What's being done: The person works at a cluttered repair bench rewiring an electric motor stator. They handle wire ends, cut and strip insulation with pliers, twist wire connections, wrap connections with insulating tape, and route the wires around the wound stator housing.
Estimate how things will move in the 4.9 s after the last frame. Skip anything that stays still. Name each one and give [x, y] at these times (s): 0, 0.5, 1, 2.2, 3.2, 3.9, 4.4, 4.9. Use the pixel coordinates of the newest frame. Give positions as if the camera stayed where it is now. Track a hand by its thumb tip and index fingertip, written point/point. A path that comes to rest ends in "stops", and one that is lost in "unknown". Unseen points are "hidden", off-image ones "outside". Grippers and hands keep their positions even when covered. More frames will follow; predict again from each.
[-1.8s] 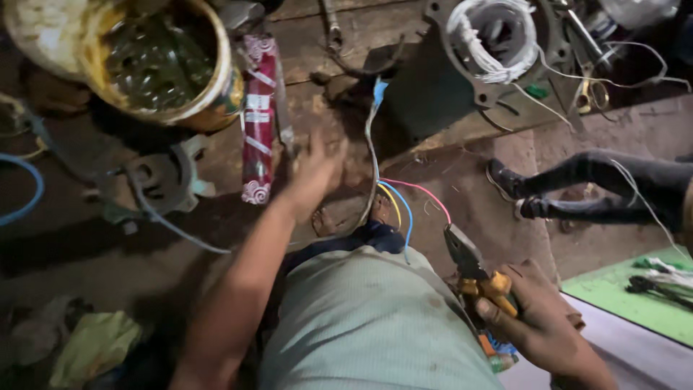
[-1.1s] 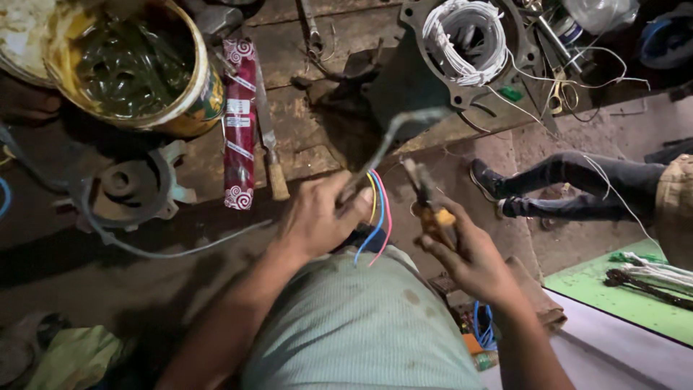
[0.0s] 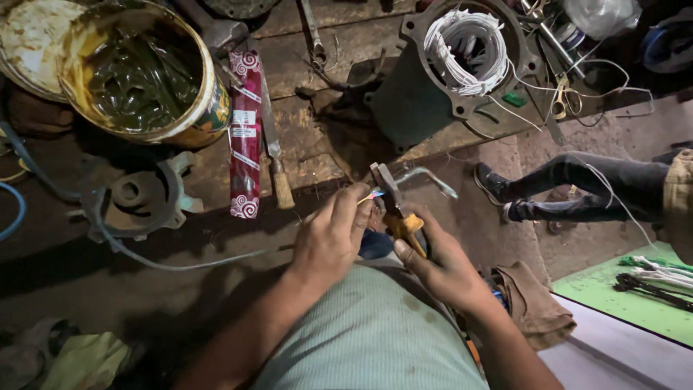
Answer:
grey cable with red, blue and yellow wires: [370, 197] [369, 204] [373, 212] [319, 168] hidden hidden hidden hidden
yellow-handled pliers: [398, 212] [394, 215] [400, 224] [495, 170] [529, 59] [527, 59] [529, 53] [528, 52]
left hand: [369, 205]/[362, 186] [374, 209]/[364, 196] [377, 216]/[369, 207] [329, 159]/[309, 162] [367, 93]/[337, 89] [358, 100]/[355, 105] [358, 96]/[346, 105] [363, 89]/[357, 100]
right hand: [395, 243]/[401, 207] [389, 251]/[400, 206] [390, 250]/[394, 220] [478, 187]/[495, 175] [519, 84]/[532, 65] [520, 82]/[534, 64] stops

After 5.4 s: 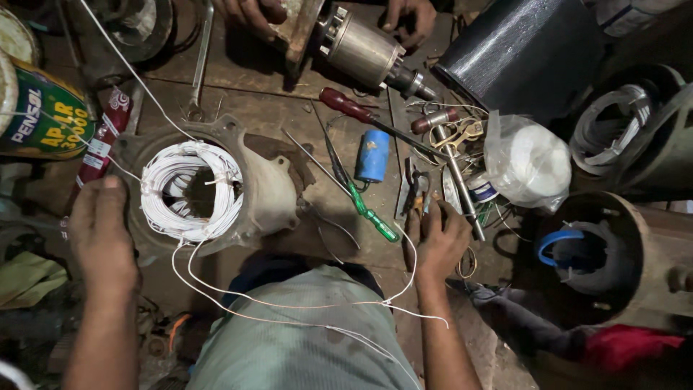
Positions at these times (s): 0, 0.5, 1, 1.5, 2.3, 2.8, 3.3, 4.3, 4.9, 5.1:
grey cable with red, blue and yellow wires: hidden hidden hidden hidden [5, 221] [11, 207] [11, 195] [30, 206] [11, 215] [13, 218]
yellow-handled pliers: [420, 192] [420, 191] [419, 193] [427, 217] stops
left hand: [112, 185]/[126, 189] [110, 185]/[123, 192] [111, 186]/[120, 188] [114, 179]/[129, 192] [130, 179]/[136, 169] [149, 186]/[148, 175] [155, 193]/[144, 173] [147, 190]/[134, 177] [150, 180]/[143, 170] [148, 180]/[138, 171]
right hand: [414, 214]/[432, 197] [414, 213]/[432, 197] [413, 216]/[431, 200] [381, 156]/[296, 145] [374, 216]/[380, 213] [365, 219]/[382, 205] [365, 217]/[385, 204] [364, 216]/[381, 204] [363, 212]/[379, 200] [363, 209]/[381, 199]

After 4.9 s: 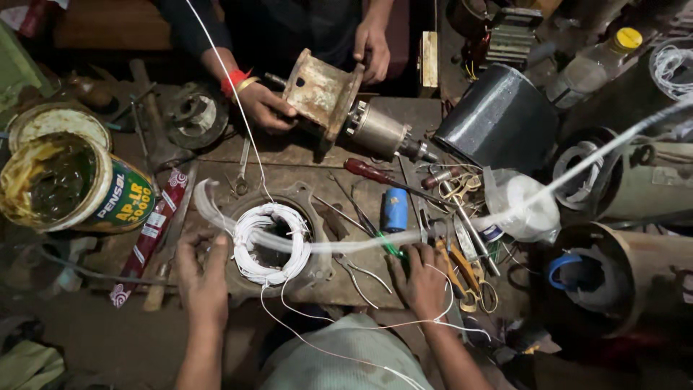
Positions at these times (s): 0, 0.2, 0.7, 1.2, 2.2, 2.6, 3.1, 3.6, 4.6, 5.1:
grey cable with red, blue and yellow wires: [114, 277] [114, 280] [115, 284] [120, 285] [118, 283] [122, 284] [132, 284] [128, 282] [125, 283] [133, 284]

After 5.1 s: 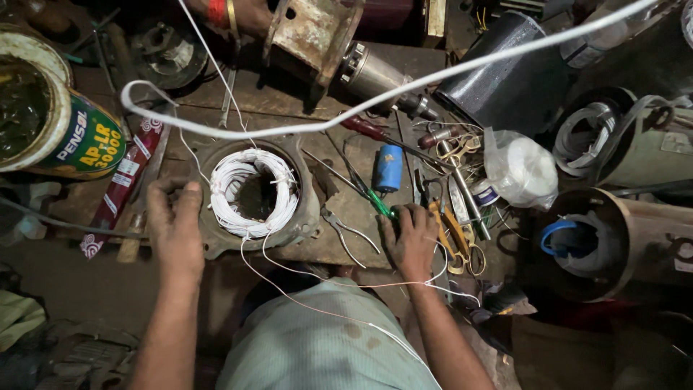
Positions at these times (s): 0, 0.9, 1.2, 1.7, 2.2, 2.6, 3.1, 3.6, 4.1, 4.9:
grey cable with red, blue and yellow wires: [97, 231] [94, 231] [89, 231] [59, 233] [63, 236] [55, 228] [56, 224] [67, 232] [62, 253] [165, 220]
left hand: [192, 189]/[186, 183] [195, 187]/[188, 183] [198, 186]/[193, 182] [200, 181]/[185, 174] [203, 181]/[168, 168] [208, 181]/[178, 158] [212, 178]/[186, 161] [203, 177]/[173, 160] [186, 215]/[191, 215] [163, 223]/[159, 204]
right hand: [382, 218]/[397, 209] [382, 218]/[397, 208] [382, 216]/[394, 206] [444, 171]/[417, 164] [300, 32]/[255, 41] [303, 31]/[258, 32] [405, 40]/[349, 54] outside [449, 182]/[427, 172] [252, 318]/[257, 287]

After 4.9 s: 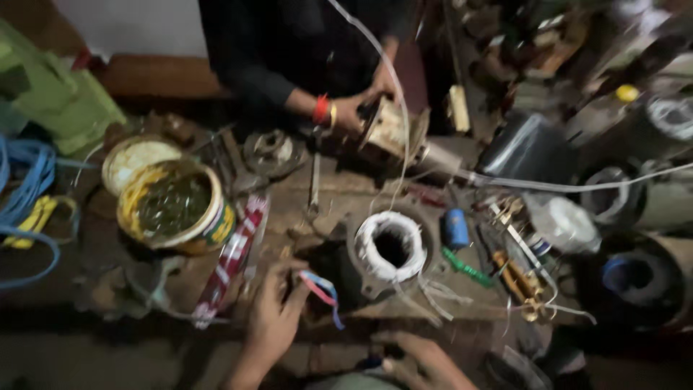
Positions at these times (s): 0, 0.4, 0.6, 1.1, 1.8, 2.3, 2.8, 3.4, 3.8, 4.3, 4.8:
grey cable with red, blue and yellow wires: [309, 280] [318, 308] [314, 330] [324, 354] [324, 364] [320, 379] [310, 366] [315, 364] [319, 362] [337, 350] [341, 336]
left hand: [307, 282]/[303, 266] [317, 307]/[311, 301] [316, 325]/[308, 321] [326, 352]/[315, 349] [320, 366]/[321, 355] [313, 369]/[316, 370] [307, 372]/[318, 350] [312, 373]/[324, 350] [319, 363]/[324, 351] [334, 354]/[338, 335] [323, 333]/[339, 331]
right hand: [384, 366]/[378, 338] [347, 360]/[358, 311] [341, 356]/[341, 328] [371, 363]/[369, 346] [372, 364]/[372, 354] [375, 366]/[372, 363] [370, 370]/[369, 364] [382, 365]/[383, 365] [385, 367]/[394, 349] [389, 373]/[391, 356] [407, 362]/[411, 352]

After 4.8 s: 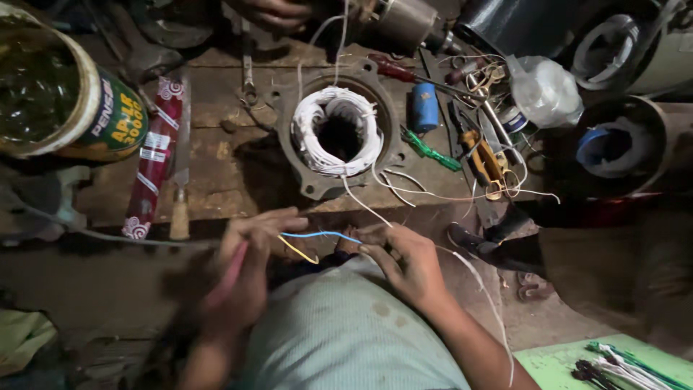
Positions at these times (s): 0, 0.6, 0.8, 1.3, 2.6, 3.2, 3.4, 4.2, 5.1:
grey cable with red, blue and yellow wires: [287, 236] [352, 259] [355, 250] [318, 249] [214, 292] [202, 298] [198, 292] [198, 292] [210, 289]
small flat metal blade: [454, 139] [454, 139] [454, 139] [454, 139] [322, 261] [318, 267] [322, 260] [324, 251] [335, 241]
left hand: [259, 237]/[279, 233] [342, 262]/[349, 242] [352, 264]/[347, 243] [325, 247]/[319, 243] [285, 257]/[281, 250] [283, 261]/[282, 254] [286, 260]/[280, 255] [316, 274]/[285, 259] [310, 259]/[278, 267]
right hand: [365, 253]/[369, 242] [377, 264]/[378, 254] [378, 254]/[377, 246] [382, 225]/[385, 204] [311, 286]/[323, 274] [307, 288]/[319, 288] [309, 282]/[320, 284] [326, 286]/[328, 279] [331, 273]/[330, 267]

